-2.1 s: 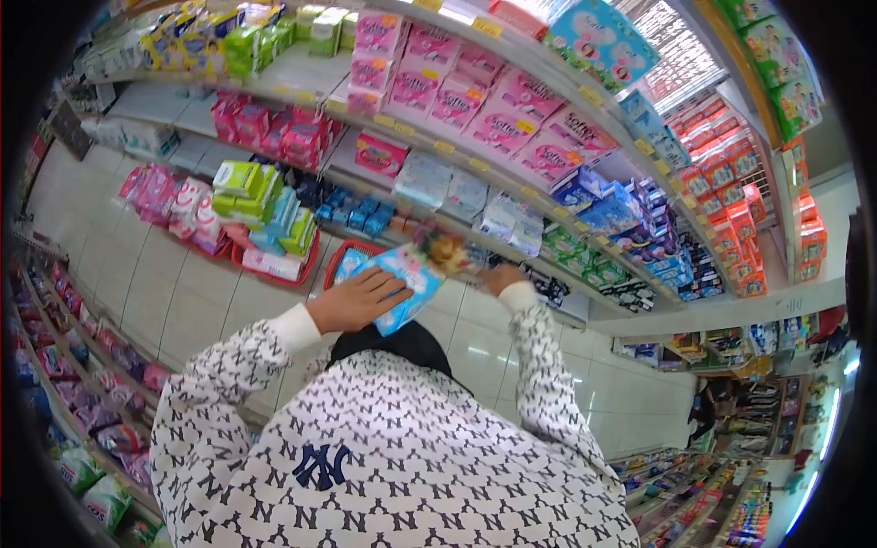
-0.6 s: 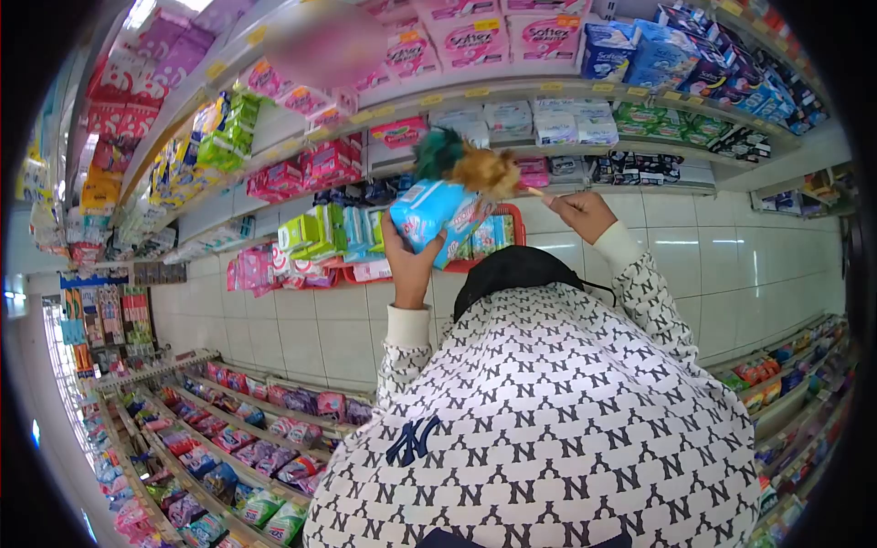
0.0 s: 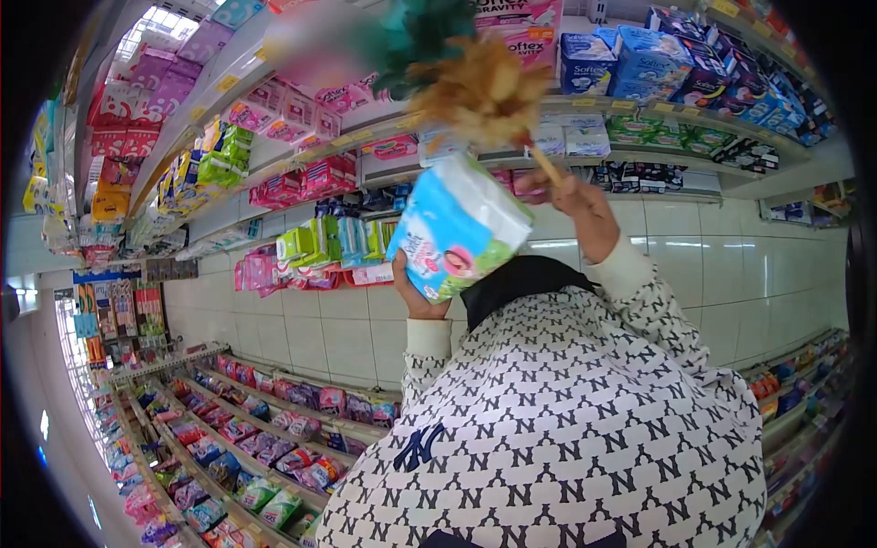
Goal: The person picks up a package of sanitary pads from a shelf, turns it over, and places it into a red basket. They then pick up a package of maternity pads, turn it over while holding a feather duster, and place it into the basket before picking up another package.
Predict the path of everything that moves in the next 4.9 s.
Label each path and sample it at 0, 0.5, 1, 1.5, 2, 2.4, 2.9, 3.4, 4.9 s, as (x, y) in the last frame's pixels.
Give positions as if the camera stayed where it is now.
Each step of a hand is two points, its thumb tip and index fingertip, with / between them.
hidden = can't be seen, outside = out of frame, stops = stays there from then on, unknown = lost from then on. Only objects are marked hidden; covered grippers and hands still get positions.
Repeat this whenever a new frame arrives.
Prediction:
green and brown feather duster: (477, 89) (539, 137) (555, 93) (494, 77) (509, 127) (616, 79) (635, 111) (701, 144) (713, 105)
blue Softex maternity pad pack: (459, 229) (453, 227) (472, 180) (479, 191) (450, 205) (406, 135) hidden hidden hidden
left hand: (397, 253)/(417, 228) (389, 243)/(412, 216) (434, 221)/(451, 194) (441, 199)/(468, 185) (413, 202)/(444, 185) (385, 174)/(393, 143) unknown
right hand: (552, 188)/(539, 194) (597, 194)/(607, 218) (502, 214)/(520, 183) (529, 178)/(531, 174) (578, 200)/(580, 209) (623, 168)/(616, 186) (636, 190)/(620, 213) (672, 211)/(651, 227) (595, 161)/(612, 147)

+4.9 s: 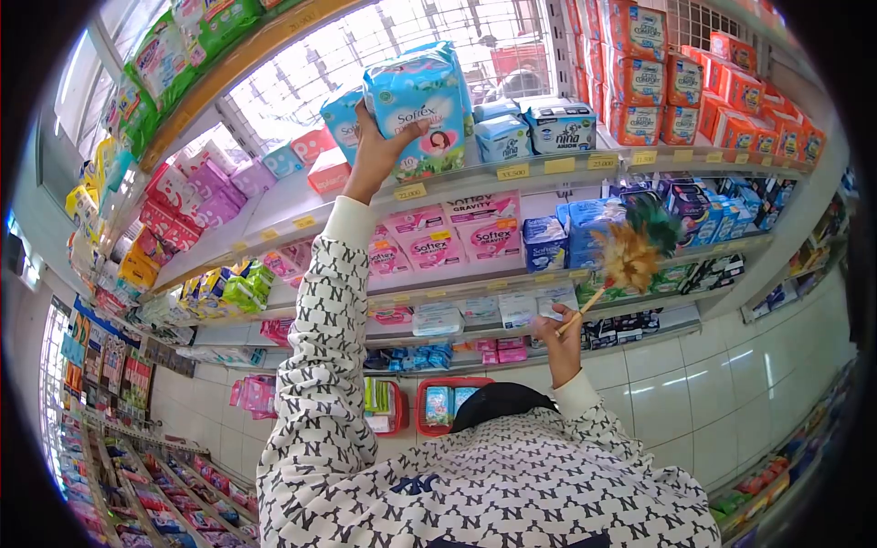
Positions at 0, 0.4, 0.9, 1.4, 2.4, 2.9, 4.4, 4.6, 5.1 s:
green and brown feather duster: (626, 258) (630, 263) (634, 265) (625, 267) (655, 205) (549, 438) (492, 326) (472, 313) (451, 347)
blue Softex maternity pad pack: (417, 119) (424, 117) (425, 114) (425, 107) (437, 166) stops
blue Softex maternity pad pack: (484, 398) (484, 398) (484, 398) (484, 398) (484, 398) (484, 398) (509, 383) (488, 380) (472, 380)
left hand: (425, 124)/(382, 99) (434, 133)/(378, 99) (423, 138)/(408, 86) (449, 142)/(459, 81) (327, 203)/(315, 171) (433, 437)/(431, 437) (422, 369)/(433, 363) (400, 359)/(429, 357) (384, 362)/(411, 356)
right hand: (540, 322)/(554, 310) (549, 326)/(565, 318) (554, 329)/(571, 326) (564, 326)/(568, 325) (592, 265)/(590, 258) (545, 469)/(553, 474) (476, 377)/(474, 375) (489, 361)/(481, 372) (478, 374)/(483, 375)

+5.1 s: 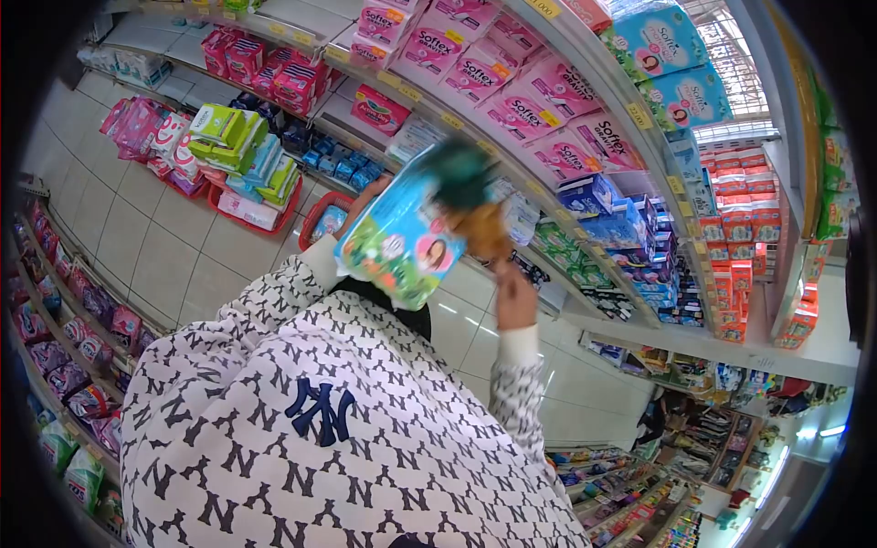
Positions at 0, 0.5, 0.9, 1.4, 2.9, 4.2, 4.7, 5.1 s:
green and brown feather duster: (478, 219) (542, 204) (537, 173) (433, 226) (501, 195) (518, 197) (388, 240) (386, 231)
blue Softex maternity pad pack: (407, 233) (407, 205) (413, 197) (413, 200) (402, 185) (379, 197) (400, 190) (383, 171)
left hand: (382, 176)/(422, 193) (394, 171)/(418, 179) (399, 168)/(416, 166) (382, 171)/(426, 184) (380, 236)/(408, 107) (340, 169)/(396, 177) (333, 163)/(389, 167) (340, 145)/(388, 143)
right hand: (495, 277)/(491, 278) (528, 264)/(520, 265) (531, 240)/(527, 238) (514, 238)/(516, 232) (537, 242)/(523, 242) (486, 255)/(483, 249) (461, 255)/(461, 257) (453, 254)/(452, 259)

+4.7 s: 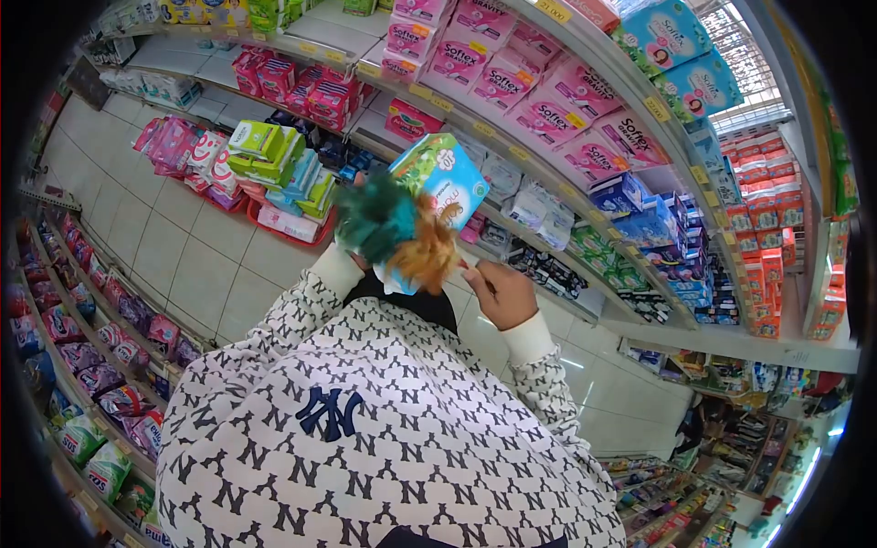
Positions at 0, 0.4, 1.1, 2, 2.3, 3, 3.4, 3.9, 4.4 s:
green and brown feather duster: (415, 247) (413, 238) (559, 194) (508, 181) (518, 164) (795, 154) (764, 69) (748, 49) (778, 98)
blue Softex maternity pad pack: (428, 199) (408, 180) (387, 154) (436, 186) (467, 205) (729, 70) (679, 8) (666, 25) (676, 36)
left hand: (358, 174)/(412, 176) (362, 156)/(409, 152) (370, 165)/(372, 141) (447, 208)/(420, 128) (489, 222)/(487, 138) (735, 89)/(719, 31) (676, 28)/outside (667, 42)/outside (694, 11)/(659, 0)
right hand: (487, 259)/(489, 262) (479, 258)/(479, 263) (537, 243)/(510, 256) (531, 235)/(527, 244) (549, 227)/(540, 239) (729, 119)/(740, 114) (697, 59)/(704, 64) (680, 64)/(700, 77) (716, 64)/(720, 79)

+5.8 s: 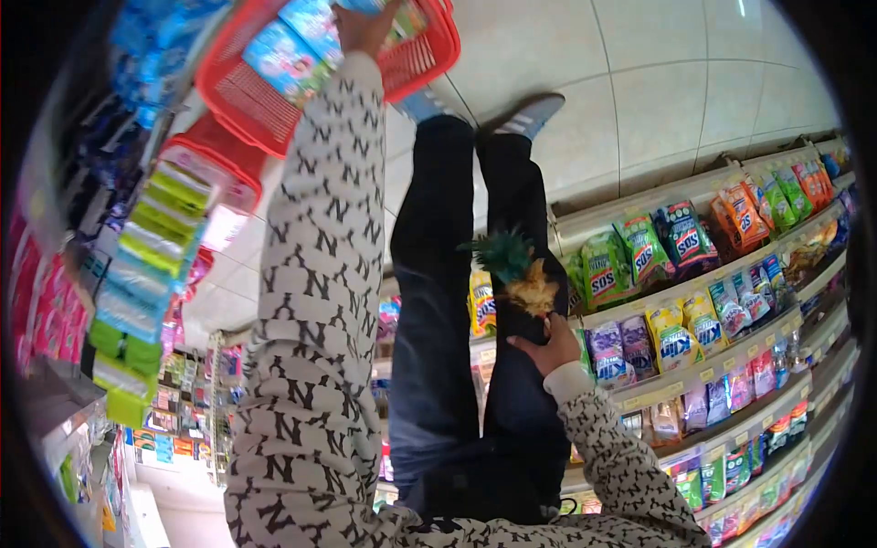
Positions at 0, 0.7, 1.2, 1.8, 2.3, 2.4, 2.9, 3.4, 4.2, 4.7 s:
green and brown feather duster: (526, 284) (746, 425) hidden hidden hidden hidden hidden hidden hidden hidden
blue Softex maternity pad pack: (386, 19) (341, 532) hidden hidden hidden hidden hidden hidden hidden hidden
left hand: (397, 6)/(326, 2) (273, 537)/(106, 416) unknown
right hand: (513, 341)/(545, 329) (573, 508)/(628, 441) unknown

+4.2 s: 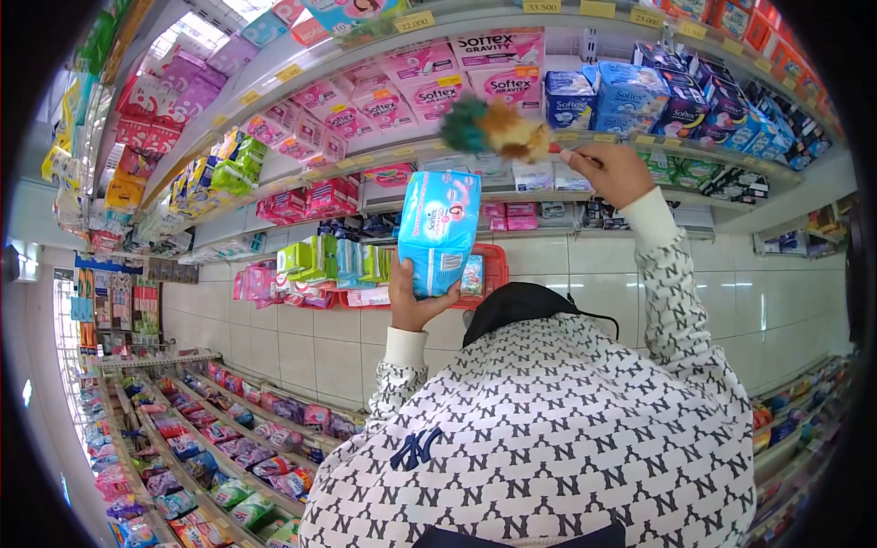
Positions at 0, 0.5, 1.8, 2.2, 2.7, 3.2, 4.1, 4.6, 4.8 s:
green and brown feather duster: (507, 133) (476, 163) (455, 271) (492, 202) (604, 37) outside outside outside outside
blue Softex maternity pad pack: (356, 12) (356, 12) (356, 12) (356, 12) (356, 12) (356, 12) outside outside outside
blue Softex maternity pad pack: (438, 230) (449, 223) (435, 212) (439, 196) (497, 83) outside outside outside outside
left hand: (455, 283)/(402, 258) (452, 234)/(400, 211) (454, 236)/(461, 217) (467, 227)/(471, 197) (417, 124)/(410, 98) outside outside outside (290, 38)/(282, 29)
right hand: (563, 164)/(574, 167) (503, 221)/(506, 192) (535, 248)/(532, 237) (550, 222)/(547, 221) (544, 135)/(547, 101) outside outside outside outside

